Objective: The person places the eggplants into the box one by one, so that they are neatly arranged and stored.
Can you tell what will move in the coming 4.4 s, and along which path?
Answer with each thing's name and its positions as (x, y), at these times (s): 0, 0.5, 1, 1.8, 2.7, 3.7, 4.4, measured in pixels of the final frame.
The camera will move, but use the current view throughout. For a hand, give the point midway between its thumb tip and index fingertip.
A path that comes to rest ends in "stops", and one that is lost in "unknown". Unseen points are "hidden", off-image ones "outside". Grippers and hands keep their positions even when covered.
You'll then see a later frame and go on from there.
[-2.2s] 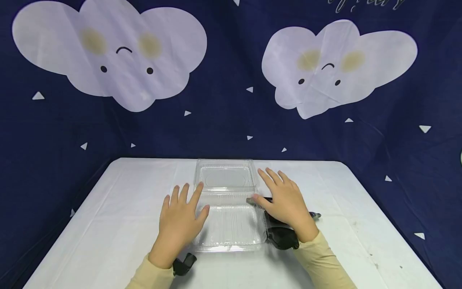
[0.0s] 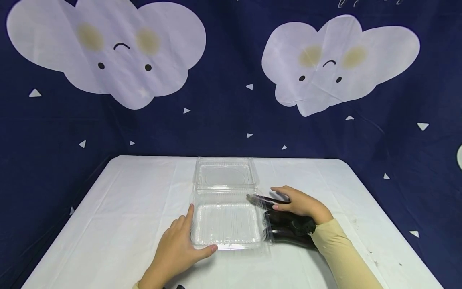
dark purple eggplant: (274, 203) (277, 201) (277, 201) (277, 201) (287, 194) (275, 178) (251, 185)
right hand: (274, 198) (274, 198) (274, 201) (273, 202) (281, 195) (269, 178) (247, 187)

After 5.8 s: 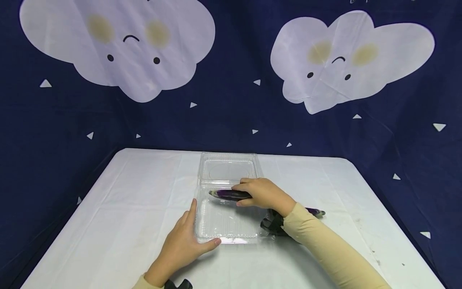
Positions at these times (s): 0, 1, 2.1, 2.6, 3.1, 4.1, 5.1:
dark purple eggplant: (239, 196) (237, 203) (235, 206) (234, 205) (234, 205) (234, 216) (234, 216)
right hand: (235, 199) (233, 207) (233, 211) (235, 211) (232, 210) (256, 192) (279, 202)

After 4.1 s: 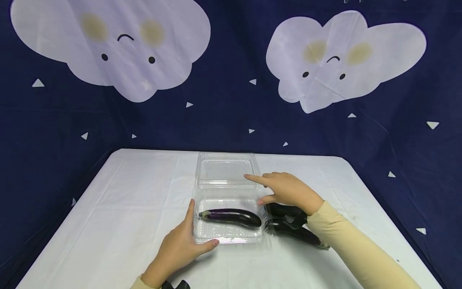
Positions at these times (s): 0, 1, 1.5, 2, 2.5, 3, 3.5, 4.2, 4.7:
dark purple eggplant: (290, 211) (290, 212) (291, 211) (292, 211) (293, 205) (294, 205) (294, 202) (288, 189) (270, 184)
right hand: (252, 191) (275, 201) (273, 203) (272, 205) (276, 201) (276, 201) (276, 198) (269, 184) (251, 181)

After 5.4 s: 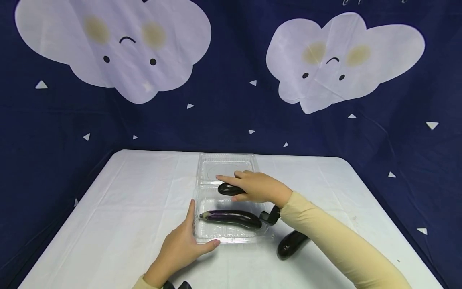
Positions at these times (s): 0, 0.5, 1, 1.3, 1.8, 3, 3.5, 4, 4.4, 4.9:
dark purple eggplant: (244, 191) (236, 199) (236, 198) (236, 199) (235, 208) (229, 210) stops
right hand: (224, 190) (216, 198) (216, 198) (215, 198) (214, 206) (208, 210) (210, 209) (226, 193) (252, 196) (275, 210)

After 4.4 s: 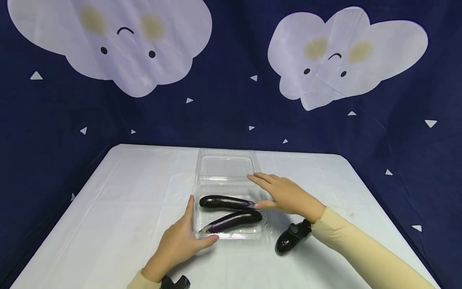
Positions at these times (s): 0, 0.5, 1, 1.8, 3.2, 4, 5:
dark purple eggplant: (297, 233) (297, 233) (297, 233) (301, 241) (301, 228) (302, 229) (301, 210)
right hand: (252, 192) (274, 206) (276, 214) (285, 234) (283, 219) (284, 223) (288, 203)

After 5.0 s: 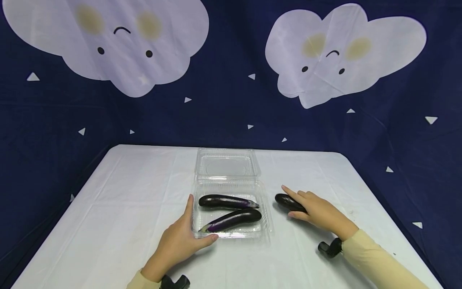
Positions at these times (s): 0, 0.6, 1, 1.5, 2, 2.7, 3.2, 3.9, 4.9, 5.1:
dark purple eggplant: (300, 208) (291, 191) (272, 188) (250, 192) (241, 199) (238, 208) (233, 215) (230, 209) stops
right hand: (287, 202) (278, 186) (259, 185) (238, 190) (227, 199) (221, 210) (216, 217) (212, 212) stops

